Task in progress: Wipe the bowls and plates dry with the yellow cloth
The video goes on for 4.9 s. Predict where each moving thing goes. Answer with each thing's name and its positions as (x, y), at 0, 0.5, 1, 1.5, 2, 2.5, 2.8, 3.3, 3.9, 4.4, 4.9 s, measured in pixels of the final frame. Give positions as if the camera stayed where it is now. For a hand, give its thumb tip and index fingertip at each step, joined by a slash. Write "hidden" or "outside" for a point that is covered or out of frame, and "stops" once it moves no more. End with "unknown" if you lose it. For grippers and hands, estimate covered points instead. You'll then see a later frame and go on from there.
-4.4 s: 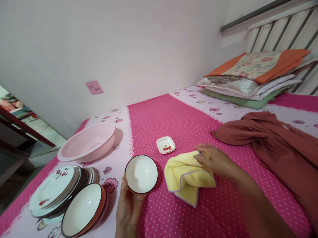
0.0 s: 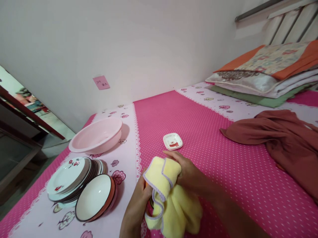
yellow cloth with lilac trim: (171, 196) (173, 202) (176, 199) (179, 200) (176, 198) (176, 199) (177, 200) (175, 200) (174, 197) (175, 192) (173, 195)
orange bowl with white inside: hidden (157, 199) (157, 182) (159, 184) (155, 185) (159, 176) (158, 181) (155, 187) (155, 176) (157, 185) (153, 189)
left hand: (159, 180)/(159, 174) (169, 201)/(167, 176) (163, 188)/(160, 172) (168, 186)/(162, 167) (170, 180)/(151, 157) (159, 175)/(144, 159) (163, 178)/(150, 158) (166, 181)/(145, 155) (155, 174)/(138, 158) (164, 180)/(153, 159) (165, 183)/(150, 158)
right hand: (170, 178)/(161, 156) (164, 179)/(156, 173) (170, 177)/(162, 169) (172, 175)/(163, 170) (166, 176)/(157, 166) (164, 160)/(161, 163) (167, 174)/(160, 166) (167, 178)/(157, 163) (164, 169)/(161, 164) (171, 175)/(165, 173) (171, 177)/(163, 175)

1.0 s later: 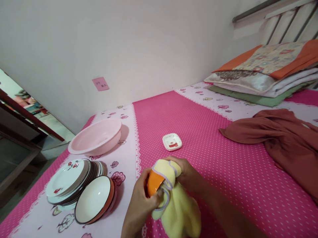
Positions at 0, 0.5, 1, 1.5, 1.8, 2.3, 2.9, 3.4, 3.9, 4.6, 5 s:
yellow cloth with lilac trim: (175, 200) (178, 201) (175, 199) (175, 200) (176, 201) (174, 201) (174, 198) (174, 193) (173, 196) (167, 193) (175, 199)
orange bowl with white inside: (157, 183) (159, 185) (155, 186) (158, 177) (157, 182) (154, 188) (154, 176) (156, 186) (152, 190) (154, 195) (154, 197)
left hand: (163, 189)/(160, 172) (168, 186)/(161, 168) (170, 181)/(150, 158) (159, 176)/(144, 160) (163, 179)/(149, 158) (165, 182)/(144, 156) (155, 175)/(137, 159) (163, 181)/(152, 160) (164, 184)/(149, 159) unknown
right hand: (170, 178)/(161, 170) (171, 176)/(162, 170) (166, 177)/(156, 167) (163, 161)/(161, 164) (166, 175)/(159, 167) (167, 178)/(156, 164) (164, 170)/(161, 165) (170, 176)/(165, 174) (170, 178)/(162, 175) (161, 168)/(156, 157) (169, 177)/(158, 174)

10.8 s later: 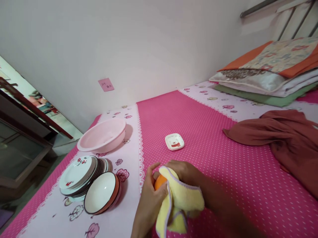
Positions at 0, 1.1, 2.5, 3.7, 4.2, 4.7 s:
yellow cloth with lilac trim: (178, 198) hidden hidden (164, 182) (168, 175) (167, 171)
orange bowl with white inside: (162, 184) (157, 177) (154, 177) (146, 174) (154, 174) hidden
left hand: (173, 180)/(162, 164) (162, 180)/(153, 161) (158, 177)/(149, 161) (139, 174)/(131, 165) (152, 177)/(153, 166) unknown

